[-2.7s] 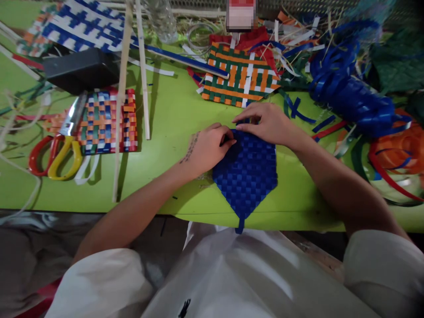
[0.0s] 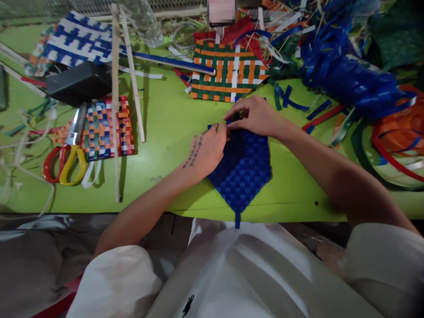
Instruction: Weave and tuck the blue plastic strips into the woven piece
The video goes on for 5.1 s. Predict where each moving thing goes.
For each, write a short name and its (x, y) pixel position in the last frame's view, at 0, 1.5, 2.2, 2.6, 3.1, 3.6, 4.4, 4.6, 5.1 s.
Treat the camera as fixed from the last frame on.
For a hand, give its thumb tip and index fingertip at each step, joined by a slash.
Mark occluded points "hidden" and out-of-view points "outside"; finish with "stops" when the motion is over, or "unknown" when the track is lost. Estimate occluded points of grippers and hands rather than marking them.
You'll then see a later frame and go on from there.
blue woven plastic piece: (240, 167) (220, 174) (216, 176) stops
left hand: (221, 139)/(224, 134) (218, 157)/(220, 140) (222, 151)/(224, 149) (223, 151)/(226, 151) (223, 148)/(229, 151) stops
right hand: (225, 127)/(223, 123) (234, 146)/(237, 148) (232, 144)/(237, 146) (229, 143)/(237, 146) (234, 142)/(239, 144) (233, 143)/(238, 145) (234, 144)/(238, 146) stops

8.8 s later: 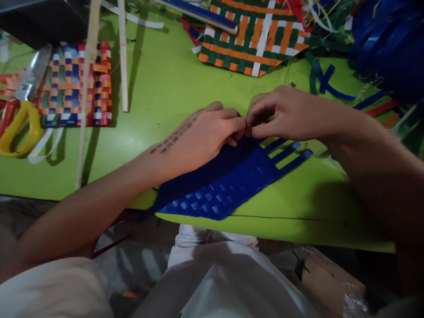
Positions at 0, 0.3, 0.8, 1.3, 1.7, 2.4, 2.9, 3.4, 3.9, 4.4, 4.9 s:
left hand: (233, 134)/(240, 141) (232, 134)/(239, 141) (232, 134)/(236, 142) (234, 149)/(228, 124) (229, 151)/(227, 130) (232, 136)/(235, 143) (231, 134)/(235, 142) (231, 135)/(235, 144) (233, 138)/(229, 131) (235, 139)/(236, 139) (236, 137)/(236, 140)
right hand: (251, 133)/(253, 137) (251, 134)/(254, 135) (246, 139)/(256, 137) (243, 135)/(249, 139) (239, 137)/(248, 138) (249, 135)/(252, 136) (246, 132)/(250, 135) (246, 133)/(252, 137) (244, 134)/(249, 137) (244, 133)/(249, 135) (240, 131)/(245, 133)

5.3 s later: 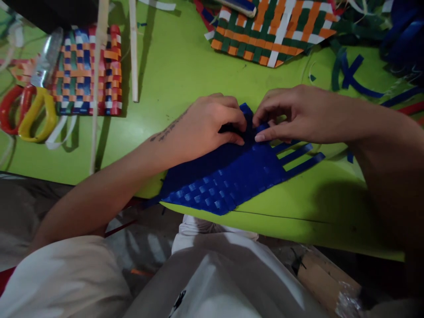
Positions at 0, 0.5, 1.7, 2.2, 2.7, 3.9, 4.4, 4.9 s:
left hand: (244, 134)/(244, 134) (245, 134)/(244, 134) (248, 128)/(245, 138) (243, 128)/(245, 138) (242, 130)/(249, 140) (242, 131)/(251, 143) (240, 130)/(248, 142) (239, 126)/(241, 107)
right hand: (253, 136)/(254, 132) (256, 130)/(252, 133) (257, 130)/(258, 124) (257, 130)/(258, 123) (257, 130)/(258, 123) (253, 135)/(260, 128) (250, 137)/(259, 130) (251, 131)/(254, 119)

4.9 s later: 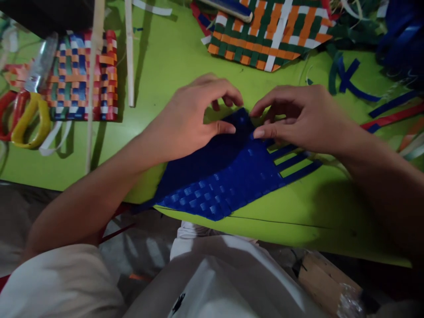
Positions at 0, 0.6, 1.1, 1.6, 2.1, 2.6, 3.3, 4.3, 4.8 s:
blue woven plastic piece: (219, 169) (215, 159) (214, 171) stops
left hand: (237, 130)/(239, 111) (232, 134)/(229, 117) (238, 155)/(243, 138) (238, 158)/(242, 142) (240, 158)/(244, 143) (239, 159)/(244, 142) (240, 158)/(247, 133) (241, 155)/(252, 136) (239, 153)/(248, 137)
right hand: (249, 135)/(252, 123) (259, 131)/(251, 119) (261, 158)/(263, 156) (256, 160)/(264, 160) (254, 158)/(264, 158) (253, 161)/(259, 152) (246, 163)/(255, 150) (248, 163)/(257, 142) (243, 162)/(256, 149)

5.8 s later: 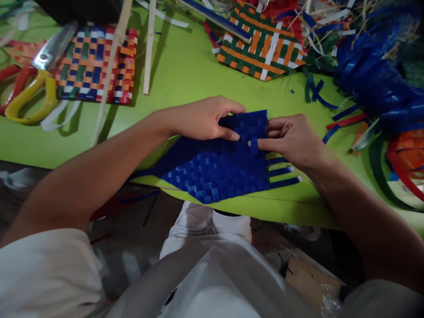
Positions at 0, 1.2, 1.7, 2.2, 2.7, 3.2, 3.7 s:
left hand: (242, 141)/(249, 131) (235, 137)/(247, 119) (236, 136)/(248, 123) (236, 136)/(248, 122) (235, 128)/(250, 124) (236, 129)/(251, 123) (235, 130)/(253, 123)
right hand: (243, 146)/(252, 139) (249, 128)/(257, 135) (259, 141)/(250, 147) (257, 145)/(247, 150) (255, 150)/(252, 154) stops

